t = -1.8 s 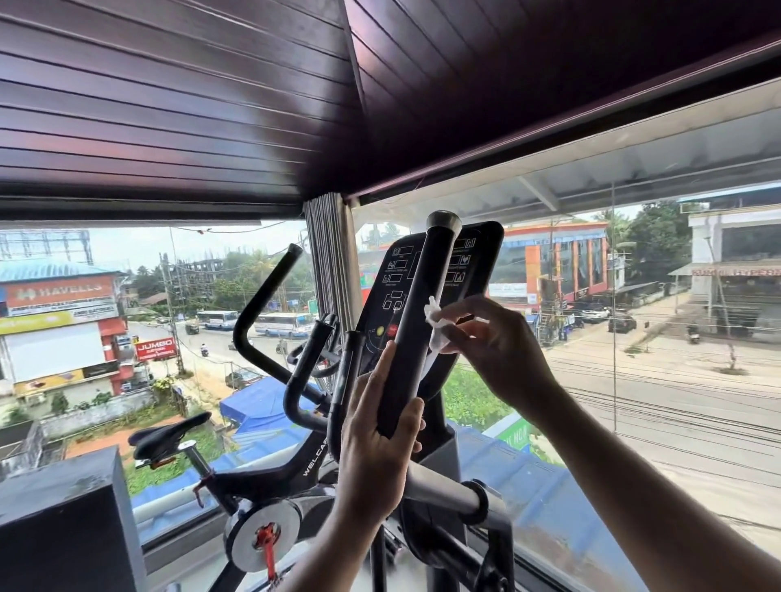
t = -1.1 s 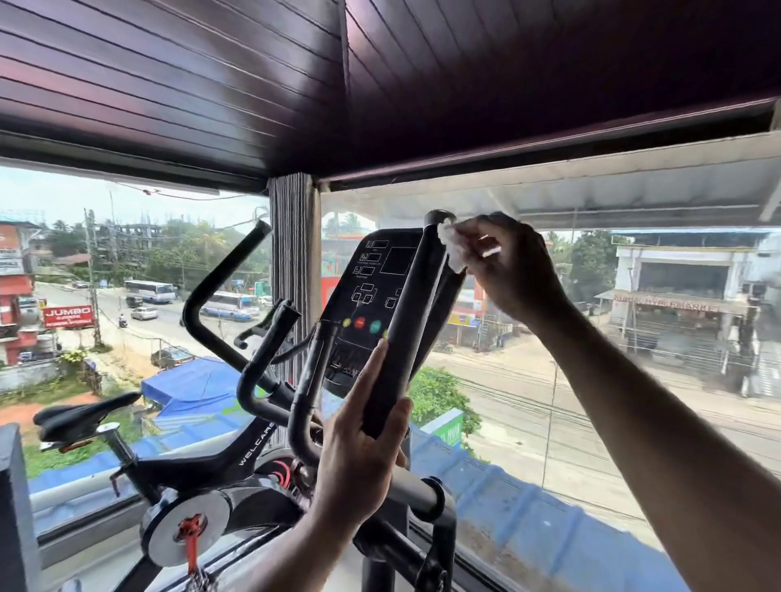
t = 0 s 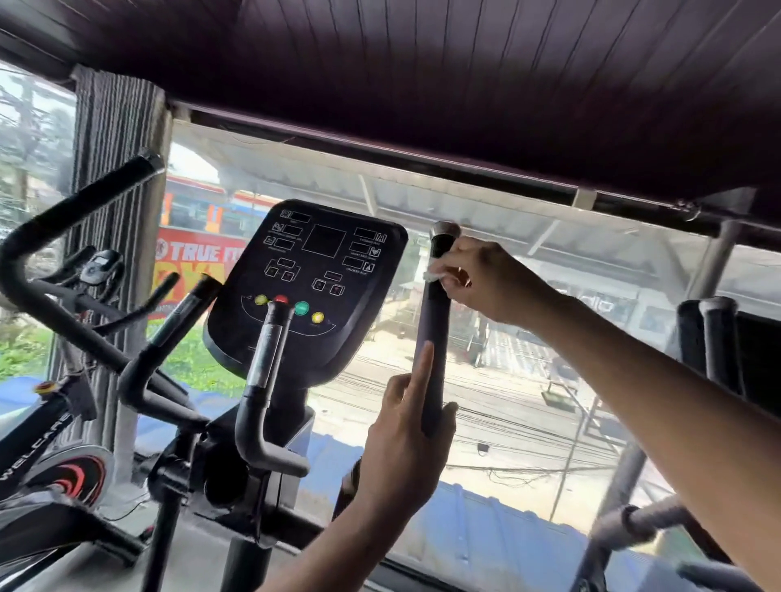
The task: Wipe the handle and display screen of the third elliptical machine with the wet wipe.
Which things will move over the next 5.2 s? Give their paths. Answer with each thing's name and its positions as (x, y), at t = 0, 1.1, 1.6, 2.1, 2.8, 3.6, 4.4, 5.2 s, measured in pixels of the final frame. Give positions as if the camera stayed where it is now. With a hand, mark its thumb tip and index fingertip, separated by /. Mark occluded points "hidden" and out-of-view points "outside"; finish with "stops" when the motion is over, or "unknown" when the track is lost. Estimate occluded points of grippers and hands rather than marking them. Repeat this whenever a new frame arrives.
white wet wipe: (436, 275) hidden (423, 316) (429, 302) (444, 312) (443, 339) (448, 368) (408, 334)
left hand: (453, 411)/(427, 341) (449, 413)/(422, 344) (451, 439)/(420, 359) (430, 445)/(413, 365) (453, 432)/(414, 359) (302, 358)/(278, 312) (295, 366)/(275, 312) (296, 370)/(276, 314)
right hand: (447, 285)/(431, 279) (433, 233)/(428, 242) (433, 306)/(416, 311) (447, 304)/(431, 304) (454, 330)/(448, 324) (455, 353)/(450, 345) (456, 379)/(453, 375) (409, 337)/(414, 334)

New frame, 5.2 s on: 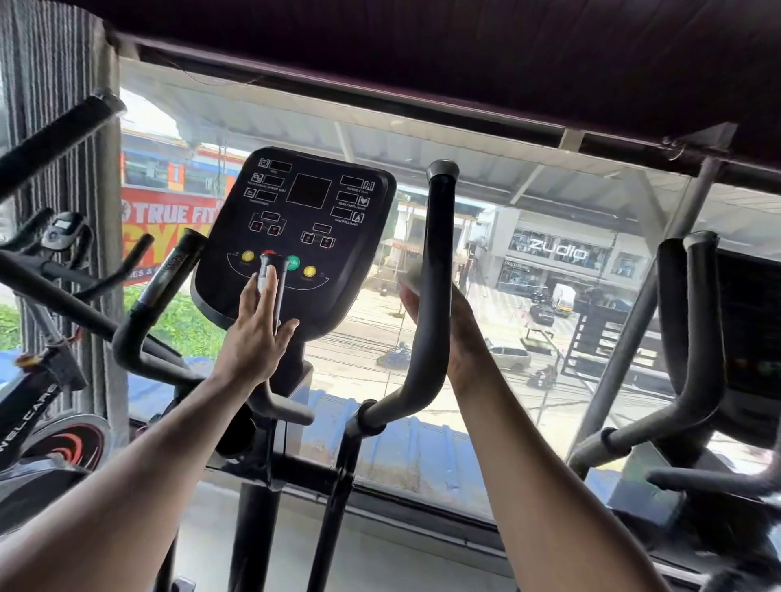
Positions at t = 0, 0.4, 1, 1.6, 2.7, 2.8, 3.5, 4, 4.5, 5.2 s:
white wet wipe: (411, 278) (412, 313) (426, 233) hidden (429, 334) (427, 357) (445, 381) (456, 372) (412, 390) (398, 395)
left hand: (297, 322)/(271, 267) (296, 324)/(271, 268) (305, 321)/(273, 266) (302, 319)/(272, 266) (308, 325)/(273, 268) (307, 325)/(273, 268) (310, 324)/(277, 267) (471, 300)/(477, 255) (469, 309)/(460, 263) (462, 301)/(452, 265)
right hand: (412, 281)/(417, 278) (401, 315)/(407, 318) (436, 228)/(422, 230) (421, 313)/(406, 323) (452, 349)/(431, 351) (446, 376)/(427, 380) (453, 381)/(452, 364) (460, 375)/(459, 359) (419, 402)/(412, 389) (403, 417)/(406, 391)

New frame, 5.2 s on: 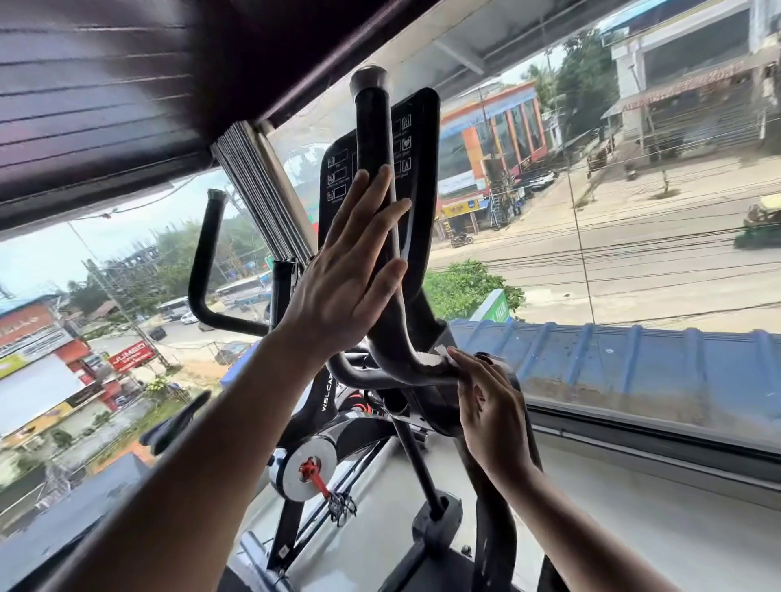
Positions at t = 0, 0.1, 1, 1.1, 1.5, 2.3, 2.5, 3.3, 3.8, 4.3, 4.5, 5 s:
white wet wipe: (450, 356) (457, 357) (461, 338) (460, 333) (453, 334) (433, 336) (427, 336) (481, 382) (464, 383) (424, 381) (407, 372) (363, 299)
left hand: (402, 248)/(400, 201) (394, 247)/(398, 201) (390, 247)/(393, 198) (389, 247)/(392, 199) (387, 249)/(392, 199) (385, 248)/(393, 199) (385, 249)/(393, 200) (384, 250)/(387, 201) (387, 251)/(394, 199) (382, 266)/(388, 206) (368, 293)/(365, 225) (346, 306)/(334, 269)
right hand: (467, 378)/(456, 351) (472, 381)/(464, 352) (472, 342)/(461, 336) (472, 336)/(463, 334) (488, 349)/(476, 365) (413, 346)/(414, 349) (416, 335)/(400, 336) (474, 381)/(480, 379) (439, 390)/(457, 373) (390, 390)/(412, 369) (375, 381)/(404, 358) (380, 315)/(361, 298)

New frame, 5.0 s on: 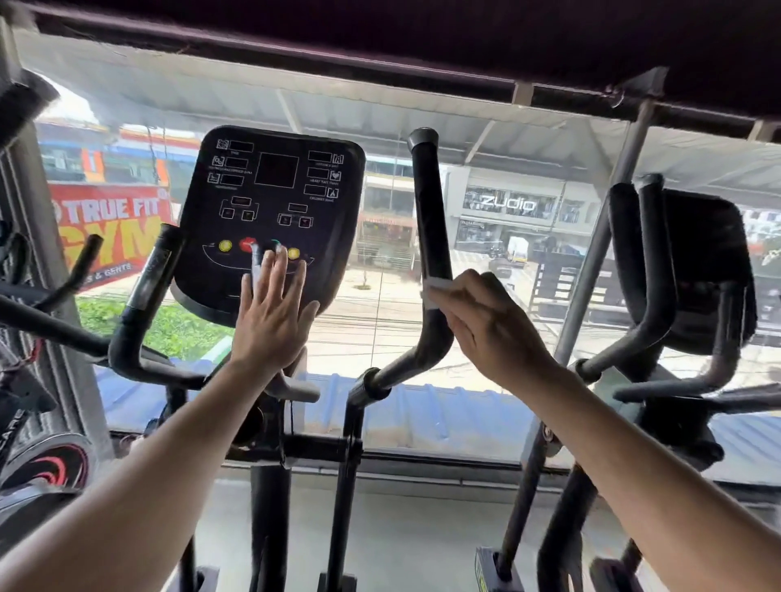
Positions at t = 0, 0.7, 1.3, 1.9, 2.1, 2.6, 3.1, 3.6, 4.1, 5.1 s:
white wet wipe: (434, 292) (421, 295) hidden hidden hidden hidden hidden (345, 370) (295, 317) (259, 250)
left hand: (311, 302)/(294, 261) (291, 309)/(270, 266) (276, 312)/(268, 270) (276, 313)/(270, 271) (276, 315)/(271, 272) (276, 315)/(271, 274) (279, 316)/(273, 276) (246, 329)/(240, 284) (181, 295)/(162, 244) (187, 282)/(164, 241)
right hand: (452, 306)/(433, 291) (435, 291)/(431, 298) (426, 376)/(425, 394) (371, 385)/(360, 380) (370, 383)/(361, 377) (397, 355)/(388, 360) (437, 322)/(433, 342) (368, 363)/(341, 359) (316, 315)/(297, 303) (274, 267)/(257, 252)

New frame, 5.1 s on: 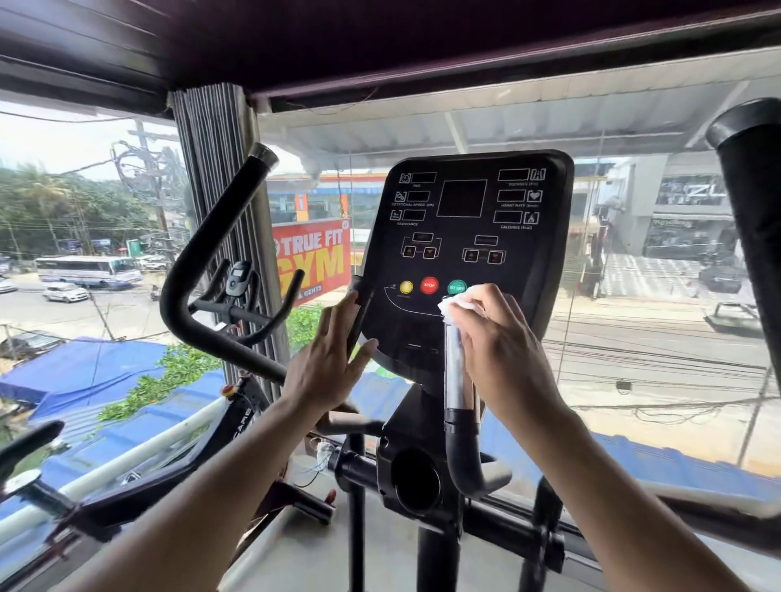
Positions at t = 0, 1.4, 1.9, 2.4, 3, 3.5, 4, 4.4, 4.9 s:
white wet wipe: (455, 305) (463, 305) (472, 311) (482, 318) (479, 341) (474, 319) (472, 359) (481, 405) (437, 362)
right hand: (473, 327)/(452, 309) (476, 315)/(465, 306) (450, 303)/(454, 305) (483, 317)/(463, 320) (485, 342)/(479, 326) (481, 335)/(474, 327) (475, 380)/(468, 374) (477, 409)/(472, 397) (463, 378)/(446, 367)

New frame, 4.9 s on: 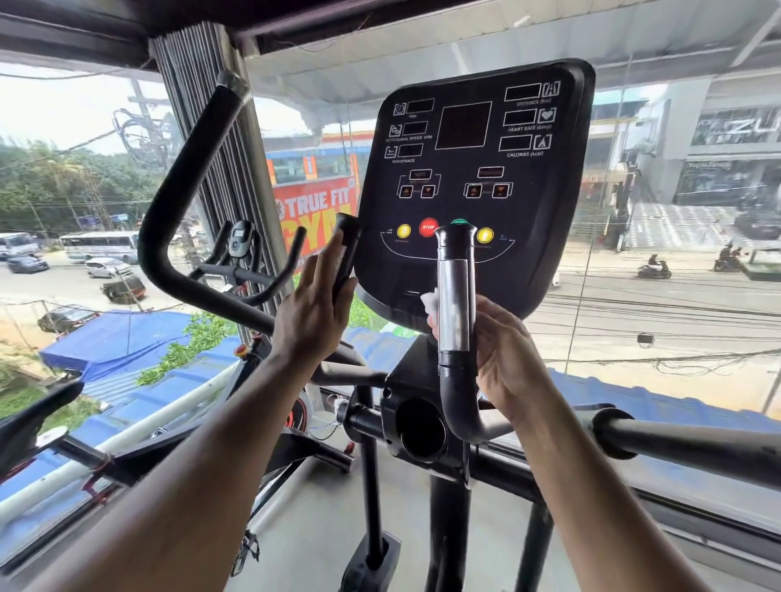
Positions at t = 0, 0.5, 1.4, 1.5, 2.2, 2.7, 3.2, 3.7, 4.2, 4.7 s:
white wet wipe: (431, 305) (477, 250) (436, 360) (433, 360) (415, 362) (437, 303) (447, 247) (489, 364) (516, 389) (474, 396)
left hand: (355, 279)/(340, 232) (353, 279)/(339, 231) (352, 281)/(335, 232) (352, 281)/(335, 233) (354, 283)/(337, 234) (353, 281)/(337, 233) (353, 281)/(338, 234) (358, 278)/(337, 232) (494, 292)/(501, 255) (492, 308)/(506, 272)
right hand: (459, 320)/(441, 310) (502, 260)/(482, 236) (446, 330)/(448, 359) (446, 301)/(442, 323) (442, 330)/(427, 353) (467, 310)/(446, 320) (463, 279)/(443, 267) (517, 377)/(491, 353) (518, 405)/(509, 372) (481, 406)/(471, 394)

